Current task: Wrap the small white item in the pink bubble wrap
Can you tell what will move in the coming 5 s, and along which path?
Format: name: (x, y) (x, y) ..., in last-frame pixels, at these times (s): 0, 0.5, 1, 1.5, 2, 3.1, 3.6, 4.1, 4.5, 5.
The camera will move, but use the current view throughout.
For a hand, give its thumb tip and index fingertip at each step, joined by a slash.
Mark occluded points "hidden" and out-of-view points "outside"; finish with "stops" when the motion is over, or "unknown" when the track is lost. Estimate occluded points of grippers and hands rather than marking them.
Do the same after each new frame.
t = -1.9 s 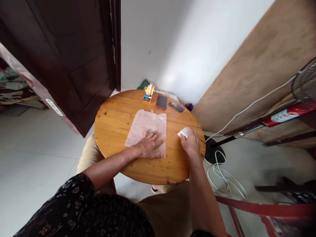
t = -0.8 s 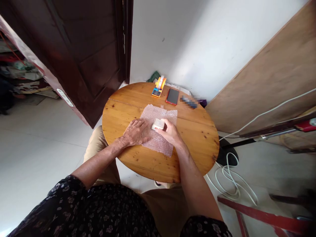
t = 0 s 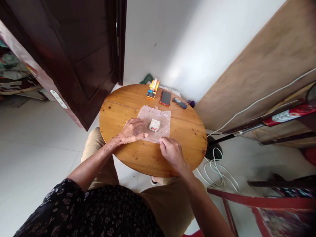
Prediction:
pink bubble wrap sheet: (154, 125) (157, 119) (159, 120) (159, 121) (157, 119) (164, 115) (164, 121) (162, 123) (162, 122) (158, 118)
left hand: (146, 136)/(146, 124) (150, 123)/(147, 123) (154, 122)/(149, 121) (155, 123)/(152, 120) (143, 120)/(145, 115) (153, 125)/(154, 126) (154, 128)/(155, 128) (154, 129)/(157, 129) stops
right hand: (162, 142)/(157, 144) (161, 129)/(160, 122) (162, 125)/(161, 126) (162, 124)/(160, 122) (153, 128)/(152, 125) (154, 128)/(154, 115) (169, 124)/(169, 114) (165, 129)/(172, 124) (166, 126)/(168, 120) (160, 122)/(159, 117)

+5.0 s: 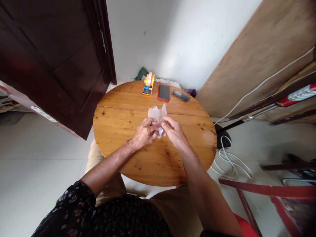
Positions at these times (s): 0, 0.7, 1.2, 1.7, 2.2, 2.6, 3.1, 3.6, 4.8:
right hand: (160, 123)/(159, 116) (160, 132)/(157, 116) (163, 117)/(157, 118) (155, 121)/(153, 114) (156, 116)/(158, 115) (156, 116)/(157, 115) (157, 111)/(157, 113) (157, 114)/(159, 115) (159, 108)/(160, 110)

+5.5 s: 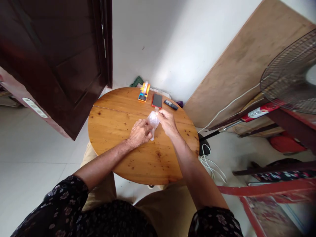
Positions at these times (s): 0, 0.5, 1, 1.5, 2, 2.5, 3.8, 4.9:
pink bubble wrap sheet: (153, 123) (150, 131) (147, 134) (149, 132) (147, 126) (147, 125) (146, 128) (142, 128)
left hand: (150, 133)/(151, 129) (149, 132)/(150, 122) unknown
right hand: (154, 112)/(156, 117) (152, 127)/(152, 130) (149, 137)/(148, 139) (153, 129)/(152, 132) (148, 131)/(149, 117) (149, 125)/(150, 115) (150, 118)/(150, 115) (147, 127)/(141, 126)

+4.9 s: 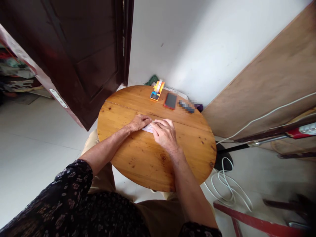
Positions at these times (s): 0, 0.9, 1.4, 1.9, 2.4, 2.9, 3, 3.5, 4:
left hand: (152, 120)/(152, 124) (166, 123)/(166, 108) (187, 146)/(193, 126) (149, 123)/(150, 122) (152, 126)/(152, 122) stops
right hand: (154, 127)/(148, 125) (157, 122)/(157, 115) unknown

